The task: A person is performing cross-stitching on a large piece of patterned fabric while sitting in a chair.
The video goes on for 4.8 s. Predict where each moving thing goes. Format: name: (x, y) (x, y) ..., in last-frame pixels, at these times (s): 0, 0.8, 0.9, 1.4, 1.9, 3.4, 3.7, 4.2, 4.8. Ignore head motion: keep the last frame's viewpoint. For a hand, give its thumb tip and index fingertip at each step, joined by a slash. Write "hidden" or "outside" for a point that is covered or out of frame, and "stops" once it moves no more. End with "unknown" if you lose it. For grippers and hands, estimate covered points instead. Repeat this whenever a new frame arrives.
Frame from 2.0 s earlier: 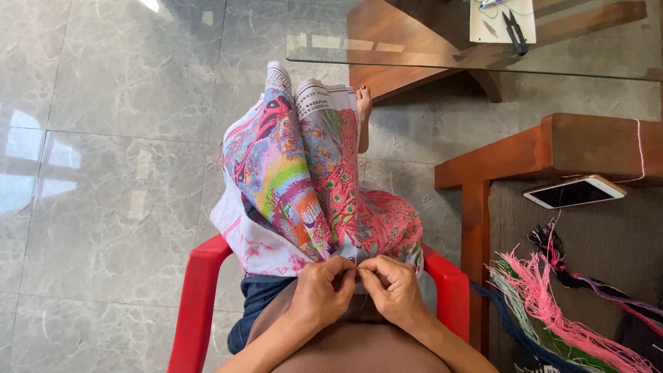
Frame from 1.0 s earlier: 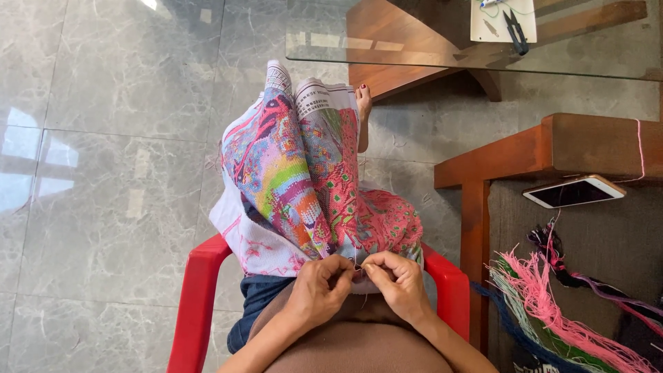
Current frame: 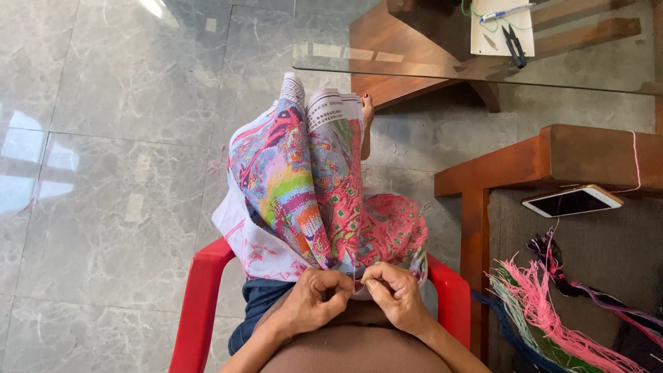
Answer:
colorful cross-stitch fabric: (313, 194) (313, 194) (313, 194) (313, 194) (313, 194) (313, 194) (313, 194) (311, 190) (308, 213)
needle with pink thread: (358, 279) (358, 275) (358, 275) (360, 273) (360, 274) (362, 279) (364, 274) (500, 343) outside
left hand: (345, 293)/(348, 298) (354, 280)/(354, 288) (354, 281)/(355, 289) (355, 281)/(355, 288) (360, 284)/(359, 286) (352, 284)/(356, 288) (354, 288)/(352, 291) (354, 252)/(370, 253) (391, 271)/(382, 270)
right hand: (369, 281)/(366, 287) (363, 284)/(364, 282) (363, 282)/(362, 284) (367, 277)/(366, 283) (367, 278)/(366, 284) (371, 282)/(367, 290) (374, 280)/(370, 282) (540, 369)/(529, 362) outside

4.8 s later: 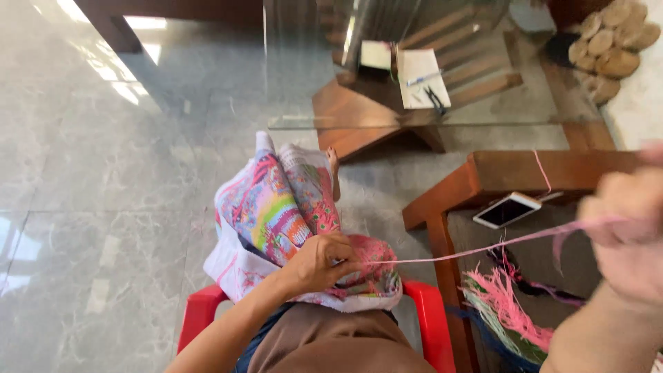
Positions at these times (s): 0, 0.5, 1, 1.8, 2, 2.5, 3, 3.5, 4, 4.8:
colorful cross-stitch fabric: (292, 228) (239, 331) (239, 331) (275, 241) (276, 243) (271, 247) (246, 252) stops
needle with pink thread: (549, 232) (285, 210) (232, 189) (131, 212) (68, 243) (80, 271) (86, 315) (58, 329) (38, 334) outside
left hand: (364, 267)/(357, 269) (283, 206)/(284, 209) (257, 190)/(250, 175) (93, 184)/(97, 182) (20, 214)/(20, 214) (22, 249)/(23, 244) (56, 290)/(64, 286) (55, 314)/(63, 302) (55, 309)/(64, 302) (22, 311)/(29, 302)
right hand: outside/(646, 148) (295, 134)/(262, 131) (223, 171)/(199, 152) (338, 274)/(327, 267) (339, 268)/(334, 256) (329, 266)/(319, 269) (178, 316)/(169, 318) (73, 333)/(81, 349) (48, 349)/(23, 366) outside

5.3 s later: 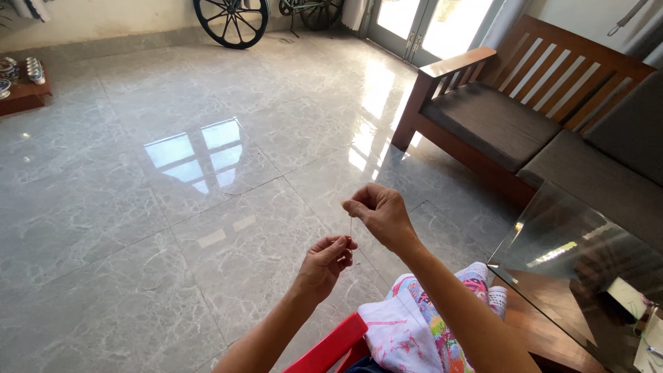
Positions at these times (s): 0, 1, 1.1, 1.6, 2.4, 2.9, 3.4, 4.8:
colorful cross-stitch fabric: (427, 323) (427, 323) (427, 323) (427, 323) (427, 323) (427, 323) (427, 323) (452, 339)
needle with pink thread: (350, 228) (348, 244) (351, 239) (349, 237) (333, 228) (334, 228) (346, 243) (320, 240)
left hand: (344, 239)/(348, 238) (348, 235)/(347, 241) (349, 236)/(350, 241) (347, 241)/(349, 230) (326, 230)/(329, 227) (328, 232)/(330, 232) (347, 256)/(350, 253) (310, 221)/(311, 228)
right hand: (344, 203)/(348, 205) (347, 253)/(349, 240) (356, 237)/(351, 230) (352, 242)/(343, 225) (342, 231)/(337, 227) (341, 225)/(337, 221) (345, 220)/(339, 217) outside

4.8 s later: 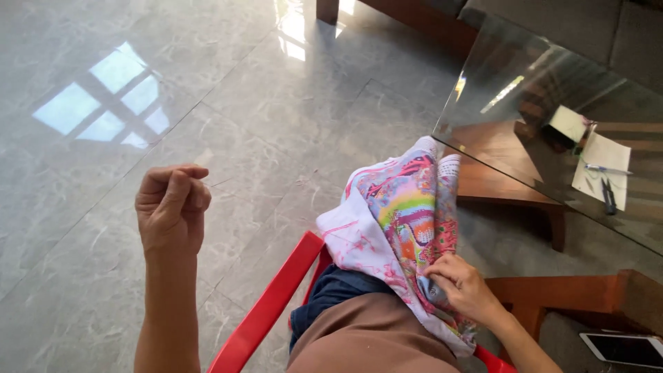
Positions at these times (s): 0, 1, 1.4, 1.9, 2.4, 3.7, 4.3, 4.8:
colorful cross-stitch fabric: (402, 230) (391, 222) stops
needle with pink thread: (207, 192) (193, 181) (204, 174) (198, 180) (197, 178) (230, 180) (349, 205) (585, 264)
left hand: (181, 173)/(185, 184) (183, 183)/(186, 180) (203, 179)/(192, 170) (196, 186)/(197, 184) (189, 185)/(193, 184) (215, 184)/(215, 190) (280, 213)/(279, 204) (366, 277)/(364, 275)
right hand: (432, 277)/(424, 276) (203, 184)/(200, 187) (209, 173)/(208, 181) (206, 178)/(196, 180) (206, 174)/(196, 179) (236, 176)/(235, 183) (354, 205)/(360, 195) (648, 263)/(659, 256)

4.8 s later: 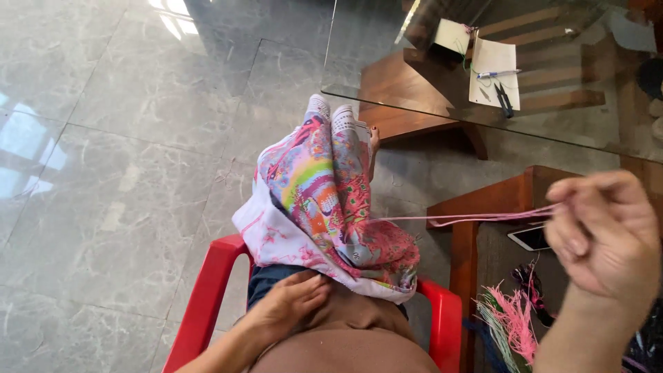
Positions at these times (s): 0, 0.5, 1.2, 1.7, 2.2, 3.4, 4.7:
colorful cross-stitch fabric: (319, 202) (355, 212) (359, 205) (357, 197) (355, 196) (356, 195) (357, 202)
needle with pink thread: (518, 214) (460, 246) (407, 275) (393, 270) (392, 266) (393, 270) (429, 222)
left hand: (317, 279)/(319, 274) (371, 280)/(381, 270) (382, 285)/(390, 281) (383, 282)/(392, 278) (383, 284)/(391, 277) (387, 281)/(395, 281) (392, 290)/(398, 274)

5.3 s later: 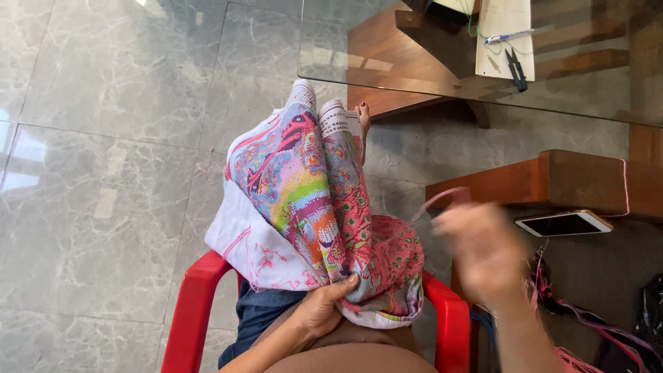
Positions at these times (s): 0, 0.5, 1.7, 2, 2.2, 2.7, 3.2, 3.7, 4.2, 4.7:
needle with pink thread: (433, 205) (365, 270) (364, 269) (367, 267) (362, 265) (443, 346) (419, 292) (380, 275) (384, 266) (389, 256)
left hand: (357, 278)/(367, 263) (358, 277)/(368, 265) (359, 276)/(367, 263) (362, 284)/(369, 268) (360, 286)/(368, 270) (364, 287)/(366, 262) (366, 280)/(376, 267) (367, 277)/(378, 273) (371, 270)/(380, 266) (374, 256)/(379, 256)
right hand: (474, 240)/(455, 230) (376, 275)/(369, 266) (367, 271)/(365, 271) (370, 282)/(366, 270) (367, 277)/(360, 273) (458, 348)/(444, 352) (432, 314)/(424, 306) (389, 283)/(385, 276) (398, 275)/(388, 268) (400, 267)/(393, 259)

